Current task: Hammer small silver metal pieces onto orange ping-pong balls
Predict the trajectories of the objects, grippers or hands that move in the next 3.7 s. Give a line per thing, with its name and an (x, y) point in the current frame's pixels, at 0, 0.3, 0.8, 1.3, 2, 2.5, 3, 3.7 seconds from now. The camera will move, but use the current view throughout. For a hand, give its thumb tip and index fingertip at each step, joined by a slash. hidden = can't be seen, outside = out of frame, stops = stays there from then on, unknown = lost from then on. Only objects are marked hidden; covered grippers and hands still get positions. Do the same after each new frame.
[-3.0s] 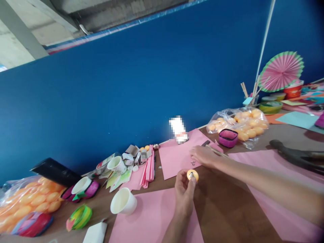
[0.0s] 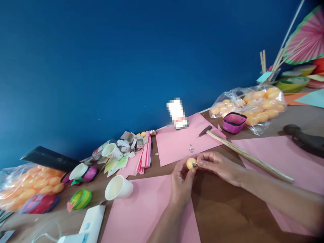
orange ping-pong ball with silver piece: (191, 163) (191, 163) (191, 164) (192, 164) (192, 164) (191, 164) (183, 163) (187, 162)
left hand: (195, 169)/(191, 157) (195, 168)/(191, 157) (195, 168)/(192, 157) (194, 169)/(192, 158) (195, 169)/(193, 158) (193, 167)/(191, 157) (180, 162)/(181, 155) (189, 165)/(183, 157)
right hand: (199, 162)/(200, 167) (198, 163)/(199, 167) (198, 163)/(200, 167) (198, 164)/(201, 166) (198, 163)/(201, 164) (197, 163)/(198, 162) (203, 148)/(197, 146) (200, 151)/(198, 154)

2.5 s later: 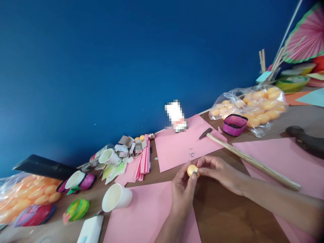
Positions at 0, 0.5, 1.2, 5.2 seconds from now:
orange ping-pong ball with silver piece: (192, 171) (183, 169) (187, 169) (193, 172)
left hand: (194, 175)/(192, 163) (180, 168)/(181, 161) (190, 172)/(183, 163) (198, 175)/(187, 162)
right hand: (198, 170)/(200, 169) (204, 153)/(198, 151) (201, 156)/(199, 159) (199, 163)/(197, 159)

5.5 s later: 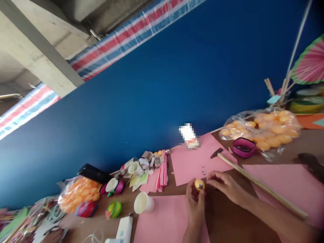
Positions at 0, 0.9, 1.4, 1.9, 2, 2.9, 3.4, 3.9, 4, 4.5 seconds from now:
left hand: (202, 188)/(195, 178) (203, 189)/(199, 179) (203, 189)/(198, 178) (203, 189)/(199, 178) stops
right hand: (209, 178)/(208, 181) (208, 182)/(210, 185) (208, 183)/(210, 187) (208, 183)/(211, 188) (208, 184)/(211, 188) (207, 185)/(211, 190) (207, 186)/(210, 188) (206, 186)/(209, 187) stops

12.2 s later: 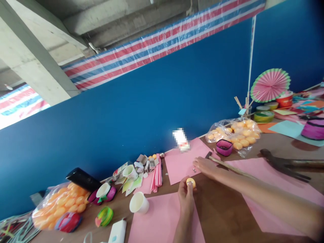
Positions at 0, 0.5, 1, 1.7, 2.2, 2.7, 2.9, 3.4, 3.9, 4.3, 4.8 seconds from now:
orange ping-pong ball with silver piece: (191, 183) (194, 185) (206, 189) (191, 171) (192, 174) stops
left hand: (189, 182)/(189, 176) (193, 183)/(192, 178) (209, 195)/(205, 183) (193, 172)/(189, 169) (195, 175)/(189, 169) (191, 174)/(187, 169) (194, 175)/(188, 169) stops
right hand: (197, 165)/(197, 169) (200, 169)/(197, 171) (197, 171)/(197, 175) (199, 171)/(198, 173) (200, 167)/(198, 168) (200, 167)/(198, 168) (200, 168)/(198, 169) (199, 169)/(198, 171) (199, 172)/(198, 174) (198, 173)/(199, 176) (198, 173)/(200, 177)

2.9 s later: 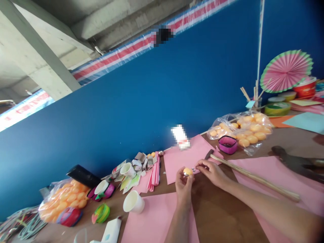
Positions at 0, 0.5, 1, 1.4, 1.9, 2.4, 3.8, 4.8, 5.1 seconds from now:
right hand: (198, 167)/(196, 168) (196, 168)/(196, 170) (196, 171)/(196, 174) (195, 172)/(196, 175) (195, 173)/(197, 177) (195, 172)/(198, 177) (194, 174)/(197, 173) (194, 176)/(191, 170) (194, 173)/(190, 169)

